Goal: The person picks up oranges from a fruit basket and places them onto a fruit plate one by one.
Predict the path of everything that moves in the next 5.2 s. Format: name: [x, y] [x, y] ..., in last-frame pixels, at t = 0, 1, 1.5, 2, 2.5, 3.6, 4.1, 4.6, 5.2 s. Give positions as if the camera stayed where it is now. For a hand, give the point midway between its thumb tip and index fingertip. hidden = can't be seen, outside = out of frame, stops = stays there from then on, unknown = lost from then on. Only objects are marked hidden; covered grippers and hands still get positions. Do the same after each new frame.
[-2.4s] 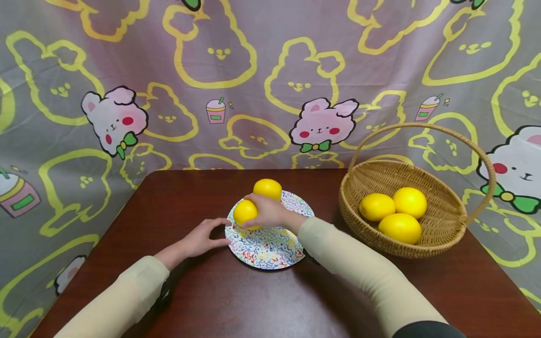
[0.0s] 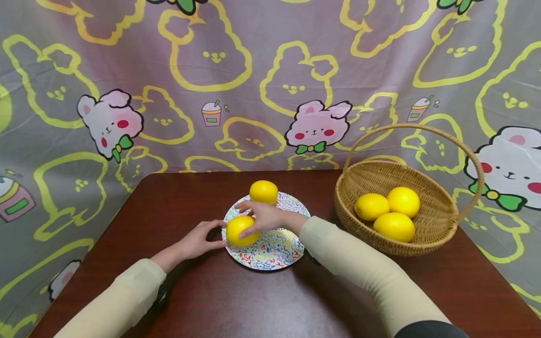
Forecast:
yellow orange: [243, 231] [245, 243] stops
right hand: [236, 223] [245, 199] [261, 191] [288, 186] [319, 181] [367, 174] [373, 181] [365, 196] [365, 203]

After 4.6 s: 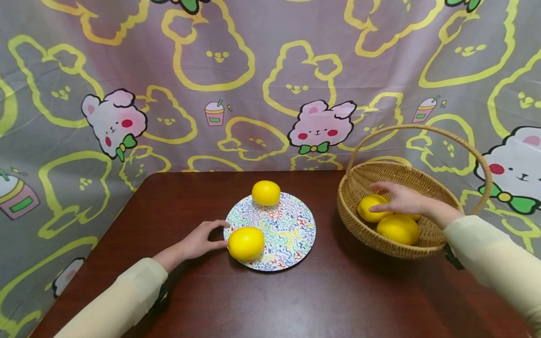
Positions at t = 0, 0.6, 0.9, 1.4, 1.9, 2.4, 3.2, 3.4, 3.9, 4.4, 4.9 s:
yellow orange: [374, 208] [375, 210] [375, 210] [374, 211] [373, 211] [368, 200] [369, 181] [367, 177] [349, 175] [332, 178] [314, 190]
right hand: [369, 198] [369, 204] [369, 206] [369, 208] [366, 208] [363, 196] [365, 176] [363, 171] [346, 170] [328, 174] [309, 187]

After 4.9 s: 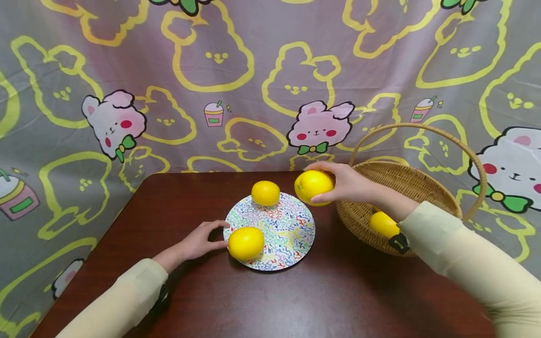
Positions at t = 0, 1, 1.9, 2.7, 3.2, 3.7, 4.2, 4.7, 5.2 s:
yellow orange: [314, 188] [268, 203] [251, 210] [245, 214] [245, 215] [241, 218] stops
right hand: [309, 186] [261, 202] [244, 208] [238, 213] [238, 213] [235, 214] [237, 213] [238, 209] [243, 197]

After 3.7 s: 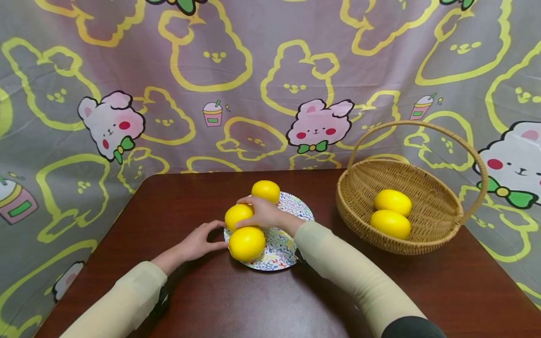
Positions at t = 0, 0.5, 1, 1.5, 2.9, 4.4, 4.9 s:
right hand: [235, 214] [237, 213] [237, 209] [243, 197] [291, 189] [377, 185] [384, 189]

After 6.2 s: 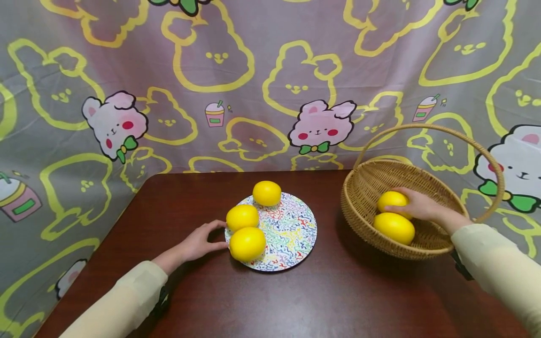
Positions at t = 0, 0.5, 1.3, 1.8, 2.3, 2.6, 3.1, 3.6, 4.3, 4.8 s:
yellow orange: [395, 206] [394, 206] [389, 191] [387, 185] [385, 182] [376, 184] [358, 187] [333, 189] [308, 198] [291, 210]
right hand: [390, 199] [391, 199] [384, 185] [383, 179] [380, 176] [370, 178] [351, 184] [328, 187] [302, 199] [286, 210]

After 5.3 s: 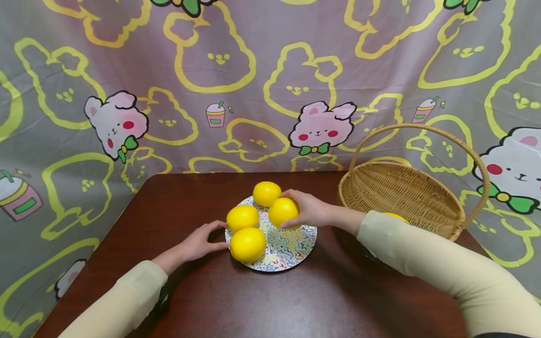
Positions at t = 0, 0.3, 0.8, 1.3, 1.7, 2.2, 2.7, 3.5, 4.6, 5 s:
right hand: [279, 213] [278, 211] [276, 212] [277, 213] [276, 214] [275, 213] [277, 210] [277, 208] [290, 195] [311, 181]

